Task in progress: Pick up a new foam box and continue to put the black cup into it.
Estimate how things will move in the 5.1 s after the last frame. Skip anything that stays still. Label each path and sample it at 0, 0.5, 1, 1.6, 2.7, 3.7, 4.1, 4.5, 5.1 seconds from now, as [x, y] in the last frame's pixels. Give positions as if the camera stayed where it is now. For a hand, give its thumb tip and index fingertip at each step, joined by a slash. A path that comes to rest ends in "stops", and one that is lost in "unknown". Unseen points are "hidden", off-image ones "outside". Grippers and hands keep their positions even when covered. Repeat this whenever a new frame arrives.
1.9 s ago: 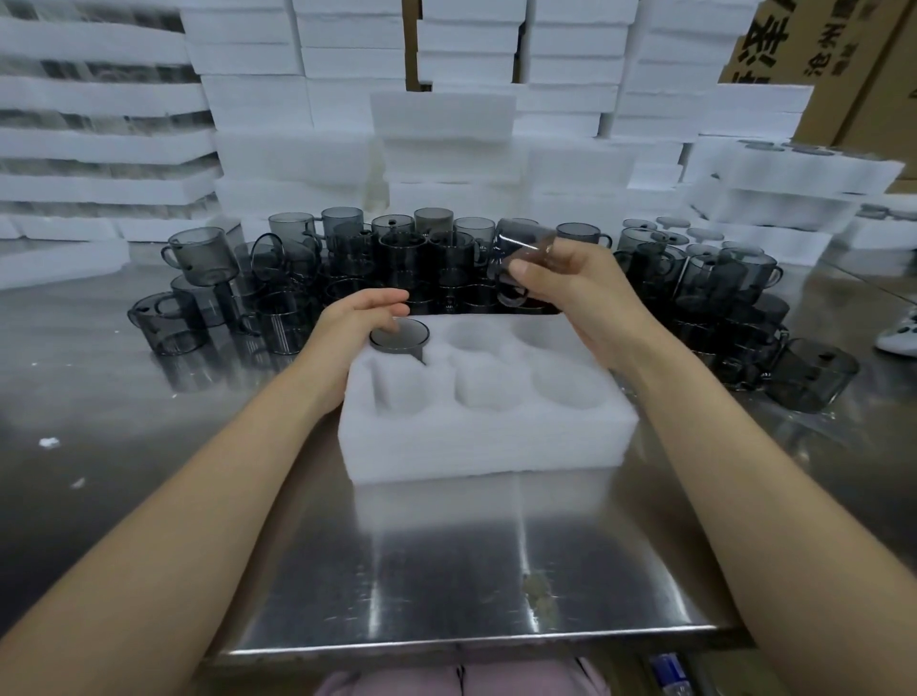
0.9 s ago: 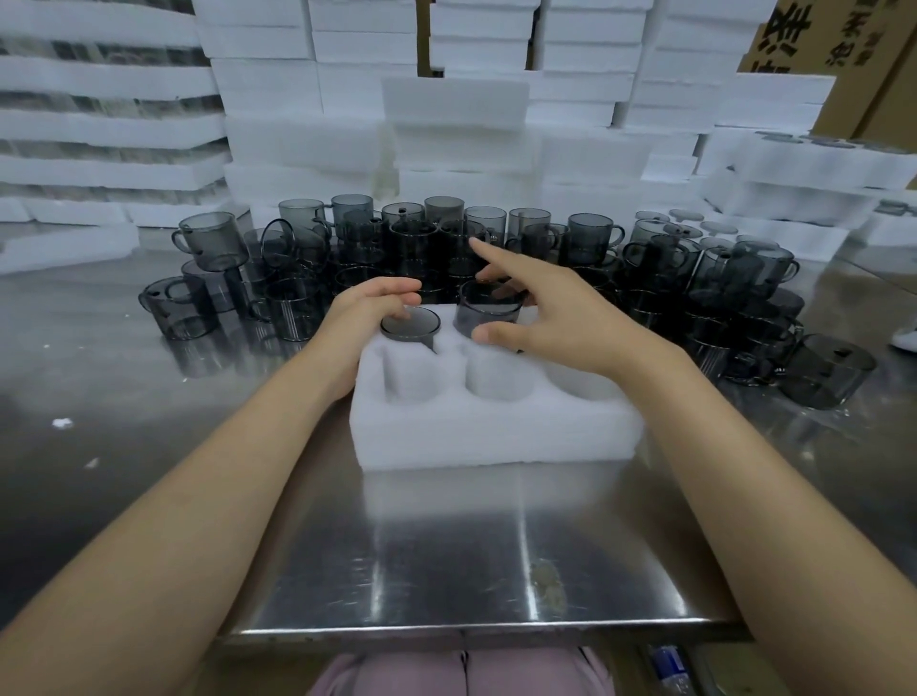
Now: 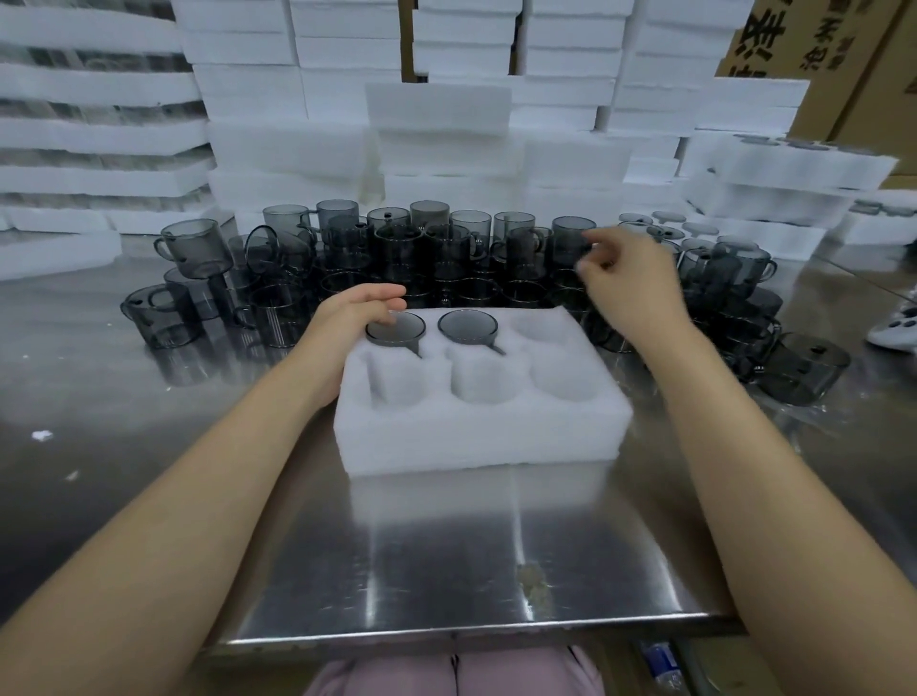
smoky black glass cup: hidden [629, 301] [582, 255] [572, 219] [572, 258] [545, 315] [539, 318] stops
right hand: [582, 263]/[581, 233] [622, 302]/[613, 284] [600, 218]/[591, 241] [608, 219]/[589, 231] [585, 261]/[588, 229] [533, 322]/[507, 274] [534, 311]/[523, 293] [538, 334]/[523, 312] [585, 285]/[575, 284]

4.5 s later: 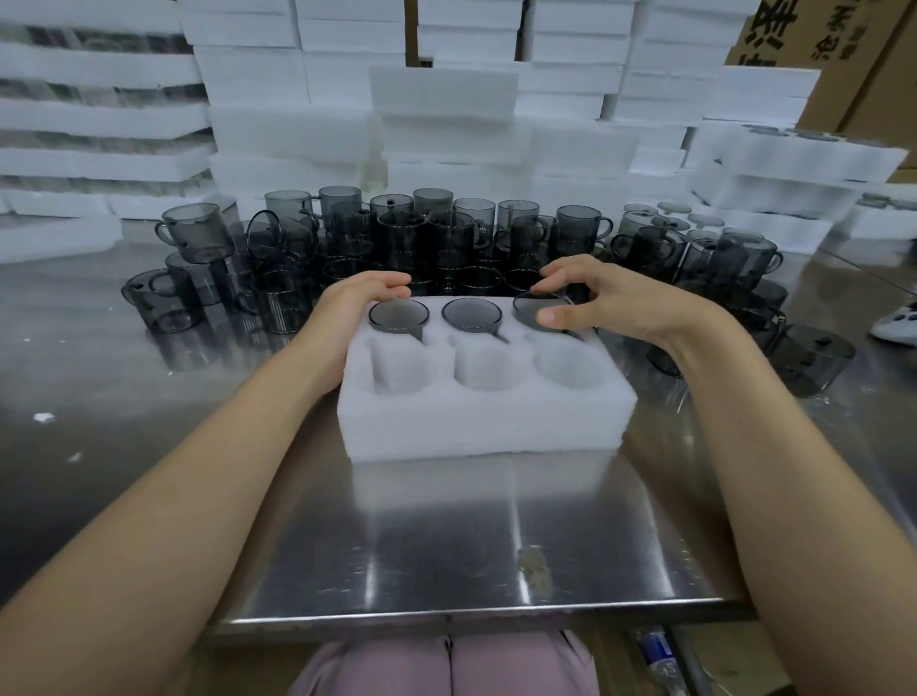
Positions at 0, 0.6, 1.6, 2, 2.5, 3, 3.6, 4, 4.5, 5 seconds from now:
smoky black glass cup: hidden [605, 291] [482, 245] [418, 298] [420, 327] [411, 351] [395, 371] [395, 371] [395, 371] [411, 362]
smoky black glass cup: hidden hidden hidden hidden hidden hidden hidden hidden [555, 285] [566, 186]
left hand: [388, 297]/[410, 278] [373, 307]/[396, 277] [395, 290]/[405, 267] [398, 278]/[404, 269] [387, 301]/[409, 275] [392, 300]/[412, 274] [383, 308]/[412, 274] [393, 318]/[423, 272] [370, 332]/[424, 295] [377, 313]/[390, 276]
right hand: [542, 322]/[528, 301] [589, 275]/[579, 273] [512, 212]/[489, 234] [437, 307]/[437, 230] [427, 334]/[417, 283] [406, 365]/[383, 312] [395, 444]/[365, 362] [575, 235]/[555, 249] [564, 256]/[529, 262] [572, 230]/[572, 213]

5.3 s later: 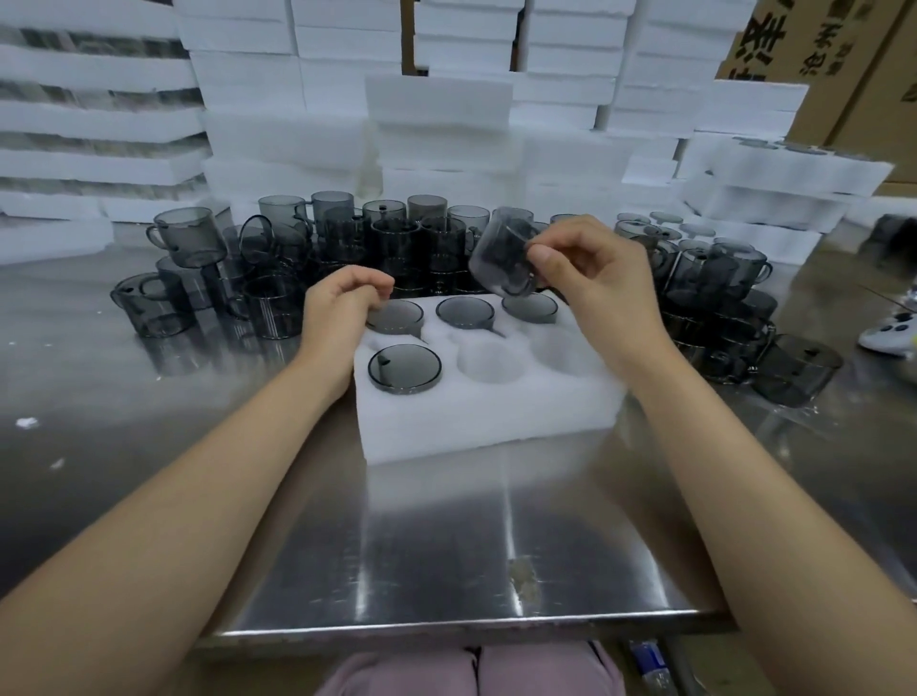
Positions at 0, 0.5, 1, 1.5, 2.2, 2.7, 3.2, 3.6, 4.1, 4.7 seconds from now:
smoky black glass cup: [506, 253] [517, 244] [517, 309] [488, 345] [488, 358] stops
smoky black glass cup: hidden hidden hidden hidden hidden [625, 314] [618, 283] [615, 270] [563, 333] [567, 343]
right hand: [530, 254]/[531, 251] [520, 277]/[516, 253] [481, 288]/[527, 307] [458, 340]/[470, 323] [550, 263]/[545, 279] [630, 294]/[605, 279] [591, 274]/[618, 266] [637, 198]/[614, 227] [559, 329]/[536, 295] [548, 351]/[512, 320]

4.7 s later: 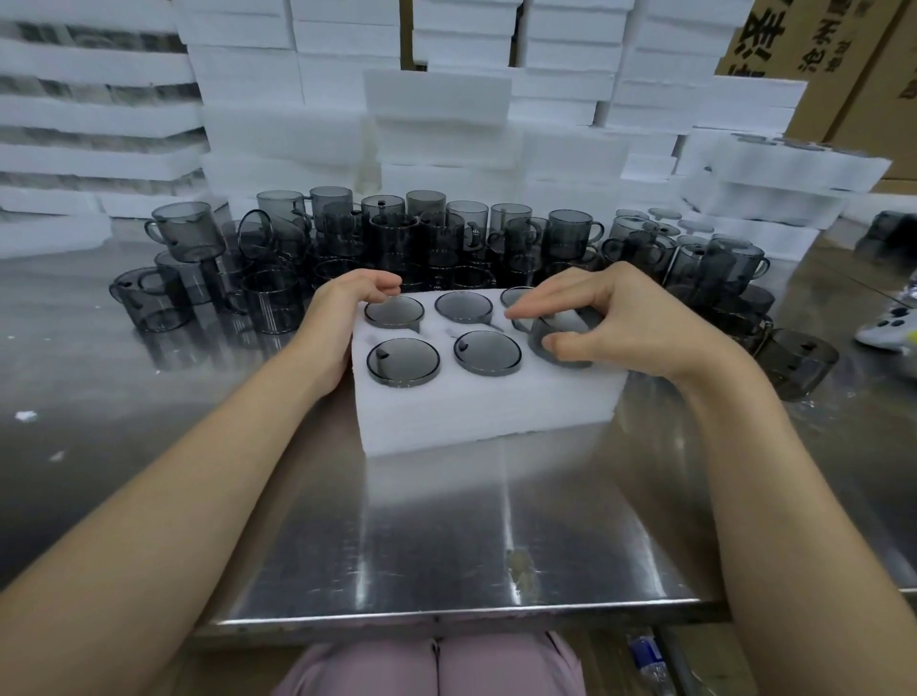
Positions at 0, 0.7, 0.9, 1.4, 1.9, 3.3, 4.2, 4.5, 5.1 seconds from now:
white foam tray: [487, 369] [487, 369] [487, 369] [487, 369] [490, 345] [496, 306] [506, 296] [515, 294] [522, 281]
smoky black glass cup: [394, 311] [394, 311] [394, 311] [394, 311] [396, 283] [415, 251] [430, 245] [441, 240] [446, 212]
smoky black glass cup: [463, 306] [463, 306] [463, 306] [463, 306] [478, 280] [498, 251] [511, 248] [523, 244] [532, 218]
smoky black glass cup: [523, 300] [523, 300] [523, 300] [523, 300] [553, 276] [575, 250] [589, 250] [597, 248] [617, 224]
smoky black glass cup: [403, 362] [403, 362] [403, 362] [403, 362] [404, 368] [419, 344] [426, 340] [438, 333] [430, 287]
smoky black glass cup: [487, 352] [487, 352] [487, 352] [487, 352] [496, 361] [504, 341] [507, 340] [522, 335] [526, 295]
smoky black glass cup: [565, 337] [561, 340] [559, 342] [560, 343] [578, 350] [580, 340] [582, 341] [595, 337] [621, 305]
left hand: [380, 301]/[403, 283] [378, 304]/[402, 282] [378, 304]/[403, 284] [383, 297]/[397, 296] [374, 261]/[385, 227] [408, 248]/[393, 238] [440, 266]/[399, 218] [437, 297]/[413, 214] [379, 226]/[447, 243]
right hand: [546, 345]/[510, 314] [531, 314]/[497, 309] [527, 331]/[494, 321] [552, 308]/[552, 272] [569, 317]/[571, 256] [557, 313]/[558, 261] [523, 338]/[640, 221] [569, 282]/[631, 232] [638, 252]/[610, 232]

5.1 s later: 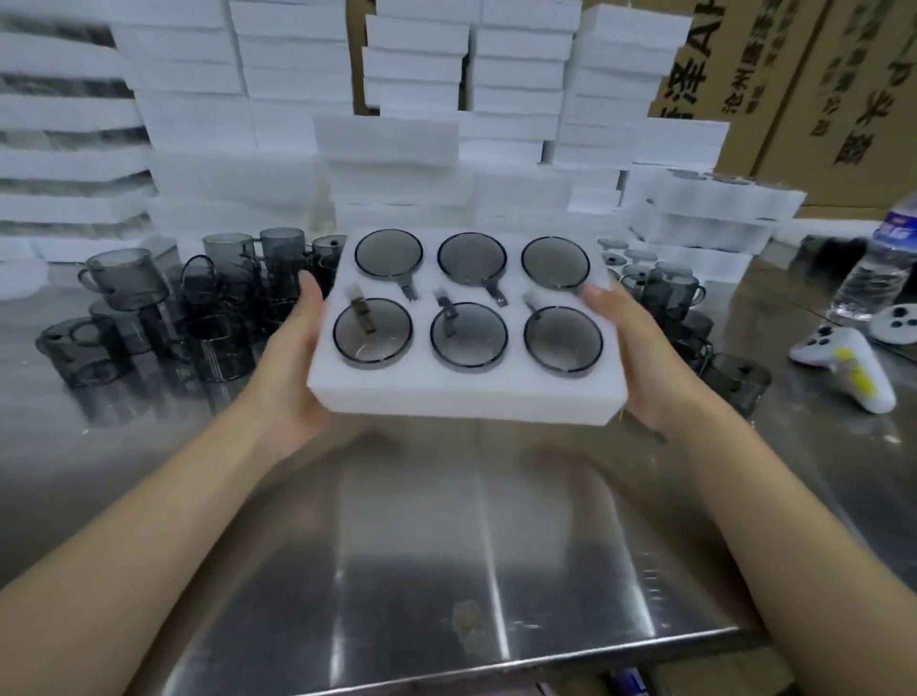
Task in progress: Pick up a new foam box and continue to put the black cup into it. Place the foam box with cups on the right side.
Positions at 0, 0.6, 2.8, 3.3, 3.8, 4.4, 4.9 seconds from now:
white foam tray: [470, 319] [781, 156] [649, 242] stops
white foam tray: hidden hidden hidden [458, 420] [426, 409] [428, 415] [454, 402]
smoky black glass cup: [388, 255] [763, 60] hidden hidden hidden hidden hidden
smoky black glass cup: [471, 260] [803, 139] hidden hidden hidden hidden hidden
smoky black glass cup: [555, 263] [843, 217] hidden hidden hidden hidden hidden
smoky black glass cup: [372, 332] [808, 67] hidden hidden hidden hidden hidden
smoky black glass cup: [468, 336] [844, 135] hidden hidden hidden hidden hidden
smoky black glass cup: [563, 340] [883, 209] hidden hidden hidden hidden hidden
smoky black glass cup: hidden hidden hidden [471, 275] [471, 275] [495, 273] [435, 198]
left hand: [319, 272]/[392, 286] [382, 325]/[433, 359] unknown
right hand: [576, 288]/[551, 269] [856, 228]/[832, 194] unknown

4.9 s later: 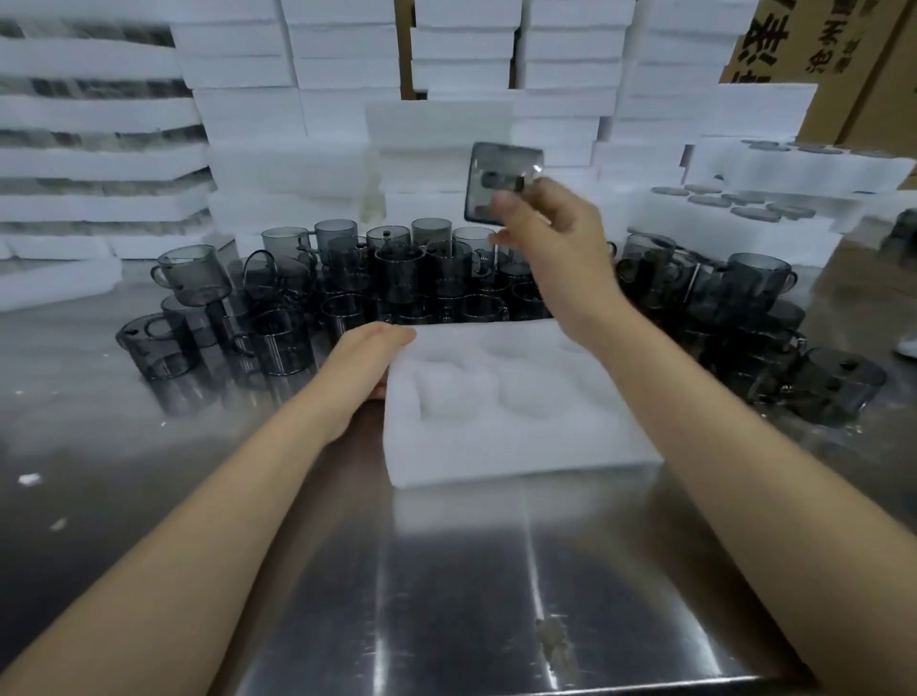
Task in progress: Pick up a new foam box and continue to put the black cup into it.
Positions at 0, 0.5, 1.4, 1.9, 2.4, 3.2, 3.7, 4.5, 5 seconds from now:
smoky black glass cup: [503, 184] [437, 309] [441, 336] [440, 344] stops
smoky black glass cup: [449, 267] [449, 267] [449, 267] [449, 267] [449, 267] [452, 266] [494, 249] [503, 316] [515, 331]
left hand: [412, 330]/[419, 345] [396, 331]/[432, 290] [422, 307]/[438, 304] [416, 333]/[435, 325] [422, 338]/[441, 319] [445, 342]/[443, 318] stops
right hand: [493, 209]/[492, 219] [469, 297]/[449, 312] [443, 347]/[432, 328] [440, 367]/[425, 311] [448, 341]/[435, 310] [465, 268]/[458, 277] [516, 254]/[519, 280] [515, 277]/[494, 269] [531, 297]/[499, 296]

